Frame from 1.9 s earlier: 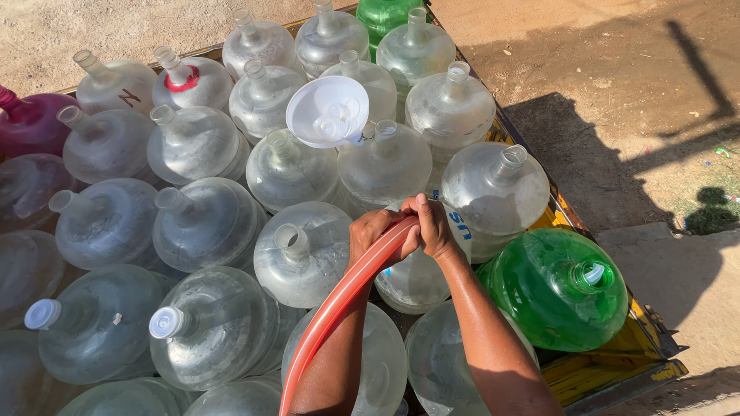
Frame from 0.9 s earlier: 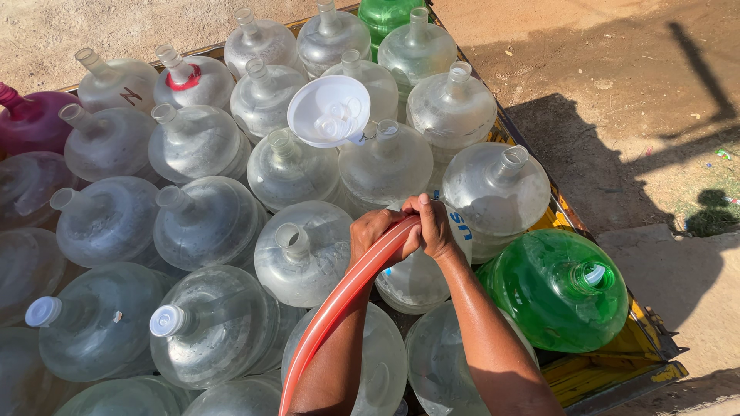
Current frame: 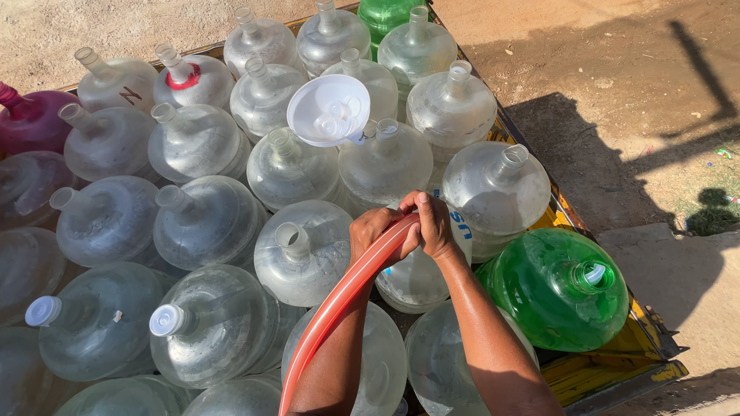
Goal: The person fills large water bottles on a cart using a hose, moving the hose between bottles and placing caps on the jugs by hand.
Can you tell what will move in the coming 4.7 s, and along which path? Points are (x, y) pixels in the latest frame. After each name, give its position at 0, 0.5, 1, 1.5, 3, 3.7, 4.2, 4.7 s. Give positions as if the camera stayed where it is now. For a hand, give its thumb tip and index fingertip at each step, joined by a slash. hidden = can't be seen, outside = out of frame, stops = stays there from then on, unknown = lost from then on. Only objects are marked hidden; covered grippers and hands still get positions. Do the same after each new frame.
orange-red striped hose: (333, 304) (334, 305) (333, 305) (333, 304) (332, 305) (331, 304) (336, 305) (340, 326)
left hand: (420, 227)/(401, 219) (420, 228)/(402, 221) (417, 228)/(400, 223) (419, 230)/(401, 223) (421, 228)/(400, 221) (418, 227)/(400, 220) (423, 226)/(405, 217) (320, 368)/(250, 368)
right hand: (424, 198)/(406, 212) (421, 204)/(412, 215) (412, 209)/(412, 212) (415, 208)/(412, 213) (422, 200)/(412, 211) (423, 193)/(408, 214) (423, 192)/(409, 215) (433, 185)/(417, 219)

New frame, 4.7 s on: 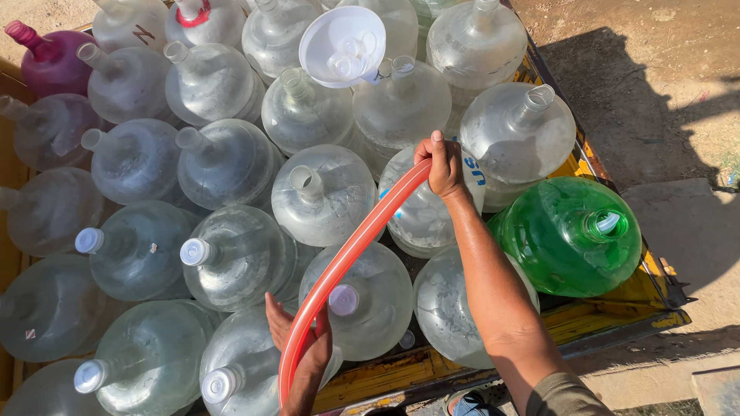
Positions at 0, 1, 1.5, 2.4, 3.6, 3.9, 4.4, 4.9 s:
orange-red striped hose: (339, 266) (309, 248) (338, 235) (329, 252) (335, 251) (335, 249) (341, 247) (345, 246)
left hand: (321, 301)/(258, 298) (431, 164)/(435, 137) (422, 164)/(426, 146) (420, 157)/(419, 154) (411, 157)/(413, 159) (411, 157)/(413, 159) (411, 159)/(414, 161) (413, 165)/(415, 166)
right hand: (437, 133)/(420, 167) (455, 120)/(426, 146) (463, 119)/(427, 149) (445, 130)/(418, 158) (434, 133)/(416, 162) stops

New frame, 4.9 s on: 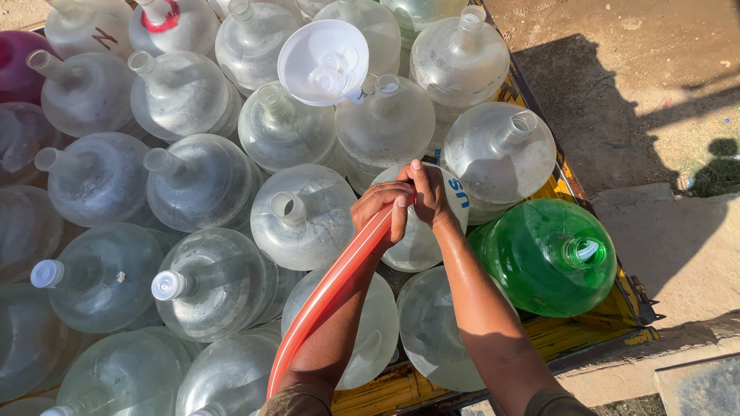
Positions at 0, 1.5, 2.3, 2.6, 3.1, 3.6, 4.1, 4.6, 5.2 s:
orange-red striped hose: (333, 281) (341, 275) (348, 282) (345, 280) (353, 273) (369, 262) (357, 295) (373, 248) (354, 297)
left hand: (402, 197)/(404, 197) (413, 187)/(414, 187) (416, 181)/(417, 179) (417, 194)/(414, 190) (416, 200)/(395, 186) outside/(495, 410) (323, 50)/(311, 57) (357, 85)/(340, 75) (314, 97)/(321, 82)
right hand: (419, 164)/(403, 189) (424, 160)/(412, 188) (435, 140)/(415, 179) (422, 157)/(409, 186) (416, 167)/(404, 189) (420, 162)/(405, 192) (413, 173)/(402, 202) (403, 176)/(400, 198) (401, 178)/(397, 203)

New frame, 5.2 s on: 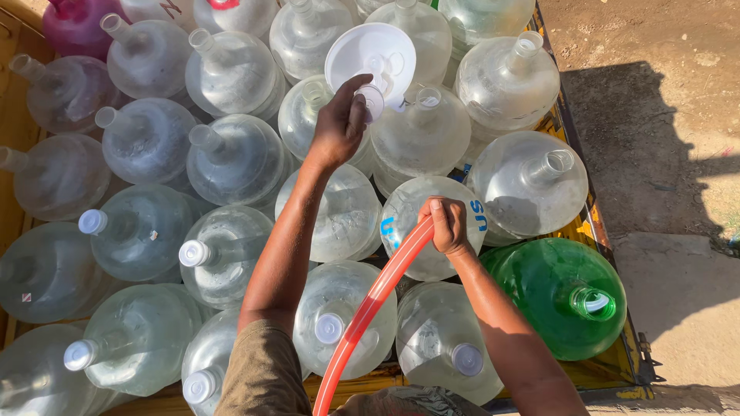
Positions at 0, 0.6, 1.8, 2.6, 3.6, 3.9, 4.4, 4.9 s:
orange-red striped hose: (368, 306) (371, 318) (371, 277) (367, 281) stops
white plastic bottle cap: (369, 103) (408, 289) hidden hidden hidden hidden hidden hidden
left hand: (359, 103)/(367, 88) (399, 273)/(392, 259) (434, 228)/(420, 206) (433, 225)/(419, 207) (413, 219)/(410, 198) (427, 228)/(417, 204) stops
right hand: (433, 198)/(424, 219) (441, 191)/(429, 212) (464, 172)/(430, 198) (455, 163)/(423, 193) (450, 164)/(422, 196) stops

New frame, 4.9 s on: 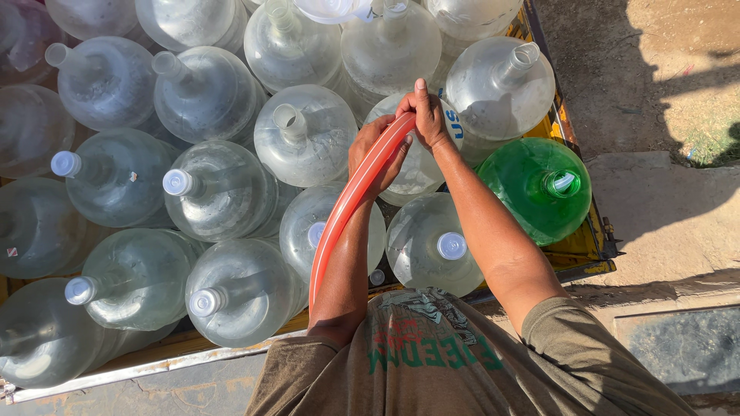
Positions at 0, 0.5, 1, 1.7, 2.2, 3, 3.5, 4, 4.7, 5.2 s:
left hand: (411, 139)/(393, 117) (410, 140)/(393, 117) (410, 140)/(393, 118) (395, 136)/(385, 126) (398, 135)/(382, 135) (412, 141)/(394, 117) stops

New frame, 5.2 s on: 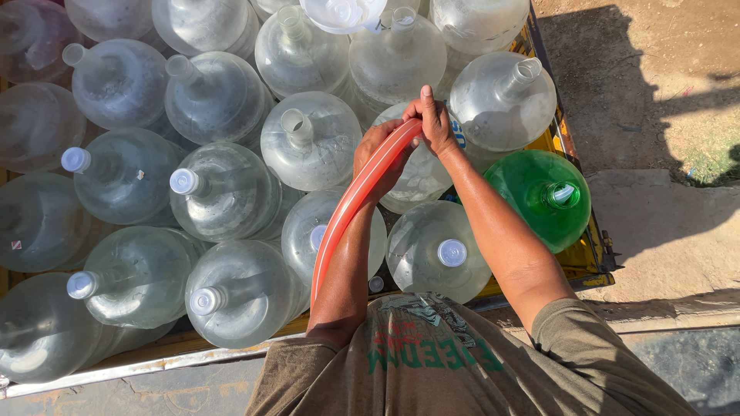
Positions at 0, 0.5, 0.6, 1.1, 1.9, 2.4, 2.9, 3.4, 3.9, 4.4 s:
left hand: (418, 141)/(404, 125) (423, 135)/(410, 117) (423, 134)/(409, 115) (422, 132)/(407, 113) (420, 130)/(405, 111) stops

